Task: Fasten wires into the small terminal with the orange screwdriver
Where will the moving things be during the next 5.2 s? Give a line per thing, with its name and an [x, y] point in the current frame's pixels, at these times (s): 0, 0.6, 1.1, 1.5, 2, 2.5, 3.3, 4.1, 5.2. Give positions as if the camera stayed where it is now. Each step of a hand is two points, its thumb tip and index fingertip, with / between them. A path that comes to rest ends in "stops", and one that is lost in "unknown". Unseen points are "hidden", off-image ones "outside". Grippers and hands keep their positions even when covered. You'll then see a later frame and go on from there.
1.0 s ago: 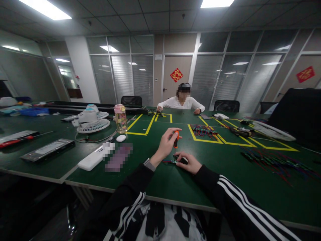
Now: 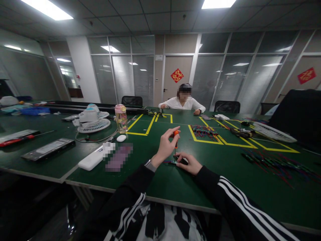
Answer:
left hand: [179, 135]/[181, 128] [181, 136]/[181, 131] [182, 137]/[182, 131] [182, 138]/[182, 131] [181, 136]/[182, 131] [180, 134]/[183, 131] [189, 142]/[190, 136] [186, 141]/[192, 134] [181, 135]/[184, 131]

